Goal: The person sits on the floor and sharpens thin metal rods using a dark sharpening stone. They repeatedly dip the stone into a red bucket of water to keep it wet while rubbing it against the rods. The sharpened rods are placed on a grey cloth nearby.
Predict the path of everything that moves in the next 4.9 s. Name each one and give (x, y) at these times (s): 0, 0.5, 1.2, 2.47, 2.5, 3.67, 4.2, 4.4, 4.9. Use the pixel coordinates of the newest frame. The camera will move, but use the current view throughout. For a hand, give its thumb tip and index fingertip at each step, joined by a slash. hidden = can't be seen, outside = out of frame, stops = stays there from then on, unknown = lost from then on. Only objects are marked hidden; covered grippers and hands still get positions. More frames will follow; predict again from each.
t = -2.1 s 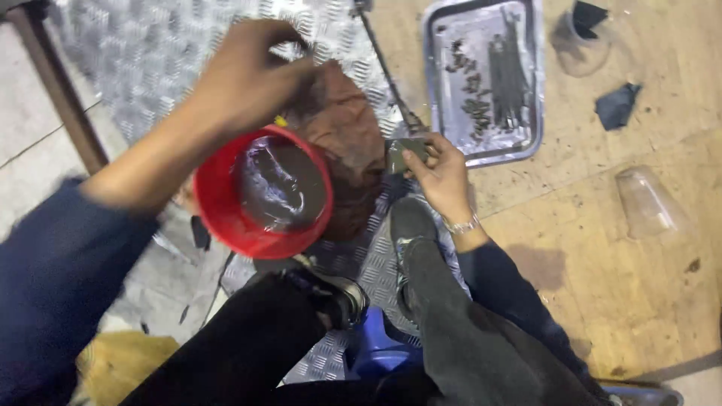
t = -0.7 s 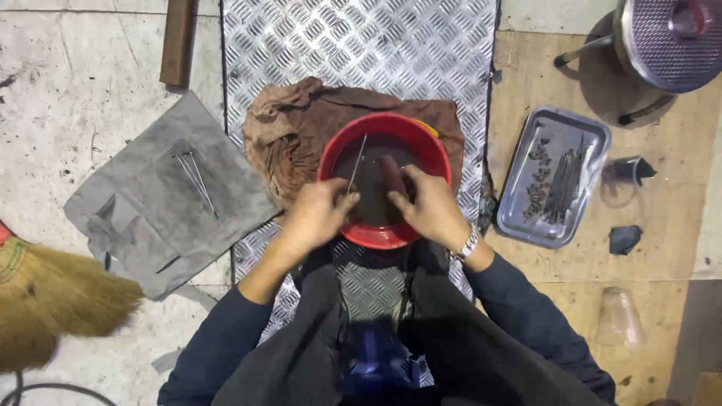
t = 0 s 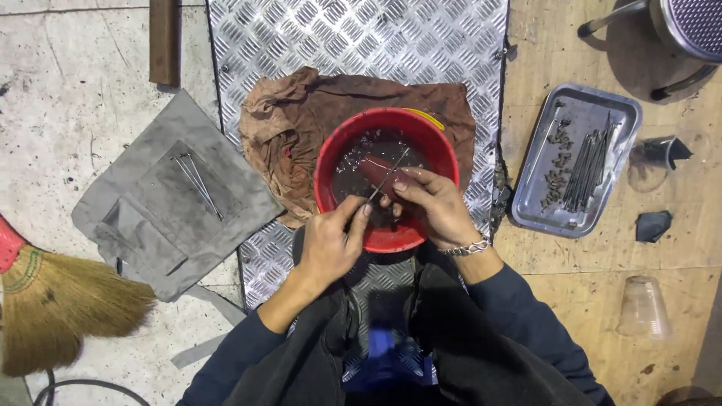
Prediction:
dark folded abrasive piece (sharpening stone): (384, 178) (389, 176) (375, 203) (371, 205) (372, 208) (382, 236) (347, 217) (380, 232) (345, 214)
thin metal rod: (387, 177) (386, 172) hidden (371, 189) (372, 192) (362, 209) (372, 211) stops
left hand: (365, 210)/(370, 209) (370, 207)/(379, 208) (394, 209)/(383, 193) (372, 190)/(374, 190) (372, 191)/(375, 191) (378, 217)/(377, 223) (373, 215)/(373, 213) (388, 228)/(382, 235) (372, 216)/(371, 223)
right hand: (398, 190)/(394, 178) (416, 195)/(396, 170) (385, 207)/(385, 205) (415, 209)/(417, 211) (415, 210)/(417, 212) (417, 226)/(407, 245) (425, 230)/(418, 250) stops

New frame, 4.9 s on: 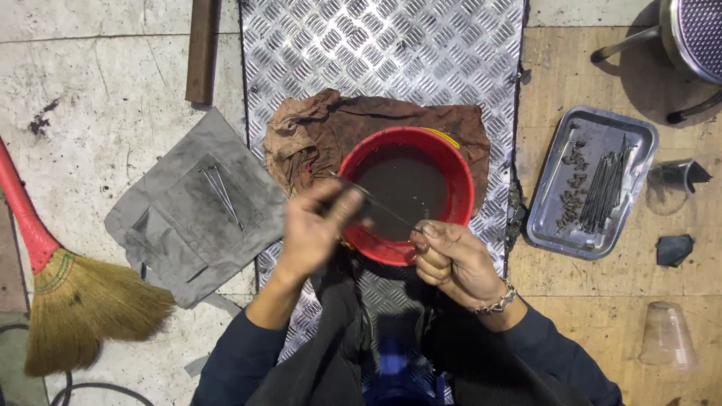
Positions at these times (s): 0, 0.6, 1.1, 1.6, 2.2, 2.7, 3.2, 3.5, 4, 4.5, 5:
dark folded abrasive piece (sharpening stone): (352, 208) (385, 229) (360, 219) (360, 210) (383, 235) (360, 218) (373, 228) (380, 238) (361, 221) (356, 215) (374, 228)
right hand: (428, 230)/(424, 249) (426, 228)/(420, 246) (427, 232)/(424, 256) (415, 231)/(404, 229) (415, 231)/(400, 238) (420, 237)/(416, 248) (418, 241)/(412, 257) (421, 238)/(411, 255) (426, 237)/(420, 254) (429, 235)/(429, 250) (430, 234)/(430, 250)

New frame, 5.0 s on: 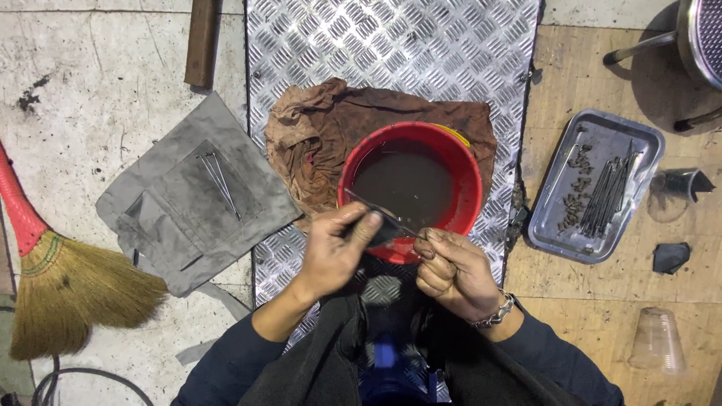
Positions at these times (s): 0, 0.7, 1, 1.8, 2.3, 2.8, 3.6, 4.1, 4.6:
dark folded abrasive piece (sharpening stone): (380, 227) (370, 220) (389, 231) (395, 235) (391, 232) (367, 220) (371, 226) (398, 241) (386, 233)
left hand: (372, 210)/(380, 222) (371, 207)/(377, 216) (379, 211)/(388, 222) (396, 217)/(403, 225) (384, 211)/(389, 224) (373, 206)/(378, 217) (384, 222)/(387, 227) (395, 231)/(392, 236) (380, 219)/(383, 224)
right hand: (436, 233)/(436, 250) (419, 240)/(408, 245) (418, 234)/(413, 232) (421, 233)/(418, 230) (423, 235)/(419, 233) (428, 237)/(414, 245) (426, 238)/(414, 259) (432, 235)/(417, 258) (436, 235)/(420, 255)

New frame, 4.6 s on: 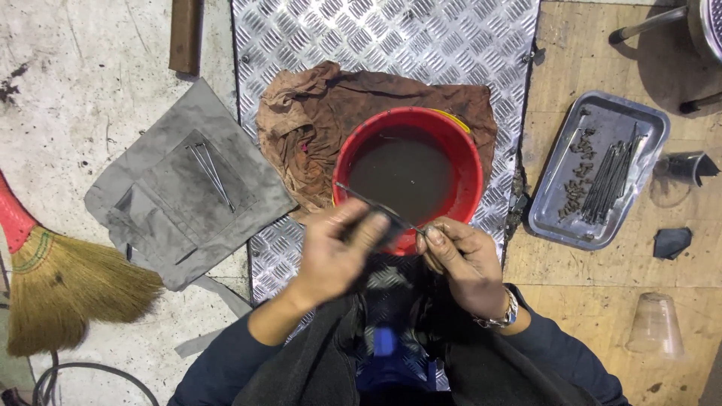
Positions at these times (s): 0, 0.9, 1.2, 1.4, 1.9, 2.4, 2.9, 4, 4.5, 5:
dark folded abrasive piece (sharpening stone): (385, 228) (397, 232) (400, 231) (361, 208) (391, 224) (393, 224) (361, 207) (371, 212) (395, 231) (326, 169)
thin metal rod: (380, 209) (388, 210) (390, 210) (390, 205) (388, 205) (387, 205) (391, 206) (385, 204) (383, 206) (406, 190)
left hand: (379, 213)/(382, 218) (395, 213)/(398, 220) (395, 216)/(396, 221) (369, 198)/(371, 209) (395, 219)/(395, 224) (384, 207)/(388, 214) (375, 201)/(379, 208) (383, 205)/(387, 214) (392, 218)/(396, 216) (338, 166)/(342, 169)
right hand: (437, 228)/(420, 249) (442, 222)/(430, 250) (443, 222)/(434, 251) (447, 221)/(438, 249) (443, 219)/(434, 250) (446, 214)/(438, 245) (447, 220)/(442, 249) (424, 229)/(421, 225) (421, 228)/(419, 225) (445, 218)/(441, 215)

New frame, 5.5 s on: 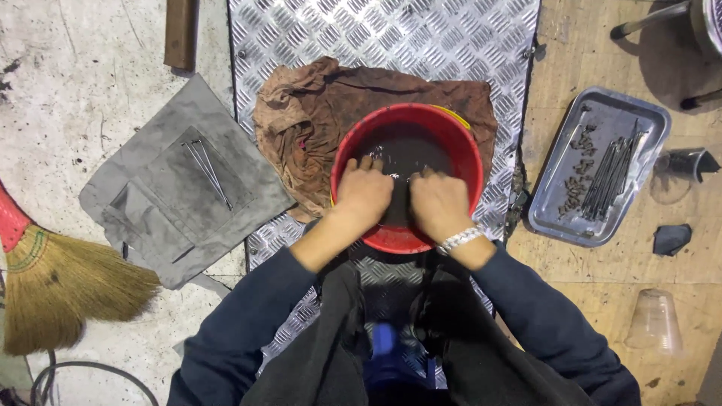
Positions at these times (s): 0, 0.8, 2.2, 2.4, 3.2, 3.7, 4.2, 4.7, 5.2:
dark folded abrasive piece (sharpening stone): (353, 177) (394, 190) (360, 175) (394, 208) (384, 209) (380, 210) (388, 214) (404, 224) (400, 222)
thin metal rod: (406, 169) (404, 138) (390, 195) (401, 198) (395, 199) (401, 204) stops
left hand: (381, 187)/(377, 187) (401, 195)/(405, 183) (362, 173)/(368, 155) (394, 202)/(393, 198) (382, 199)/(388, 206) (385, 206)/(391, 211) (395, 211)/(395, 218) (406, 216)/(401, 228) (395, 210)/(394, 219)
right hand: (423, 192)/(424, 192) (407, 219)/(401, 182) (421, 218)/(408, 220) (425, 210)/(418, 210) (428, 213)/(423, 214) (433, 215)/(429, 216) (434, 215)/(428, 216) (434, 216)/(427, 220) (438, 218)/(428, 226)

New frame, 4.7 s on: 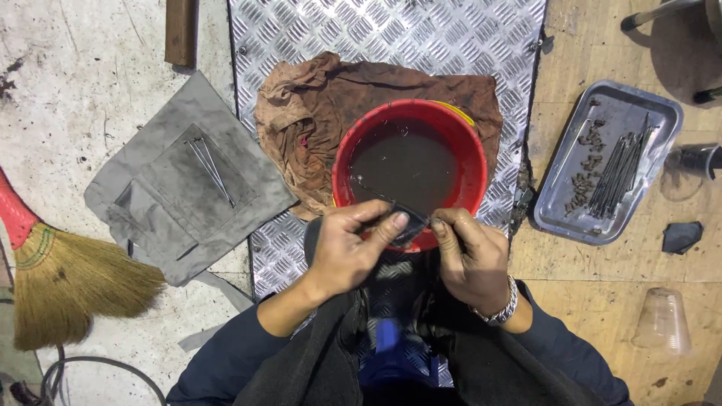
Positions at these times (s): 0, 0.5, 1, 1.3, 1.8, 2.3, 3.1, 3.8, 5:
dark folded abrasive piece (sharpening stone): (405, 224) (402, 223) (383, 207) (389, 211) (380, 209) (390, 213) (401, 222) (380, 208) (376, 207)
left hand: (407, 217)/(403, 228) (396, 210)/(396, 220) (383, 203)/(384, 211) (383, 202)/(387, 207) (383, 205)/(388, 207) (382, 206)/(387, 200) (389, 205)/(393, 211) (385, 204)/(387, 210) (372, 197)/(377, 201)
right hand: (437, 217)/(430, 221) (441, 218)/(430, 227) (440, 216)/(430, 232) (441, 213)/(430, 231) (439, 224)/(432, 229) (439, 219)/(429, 233) stops

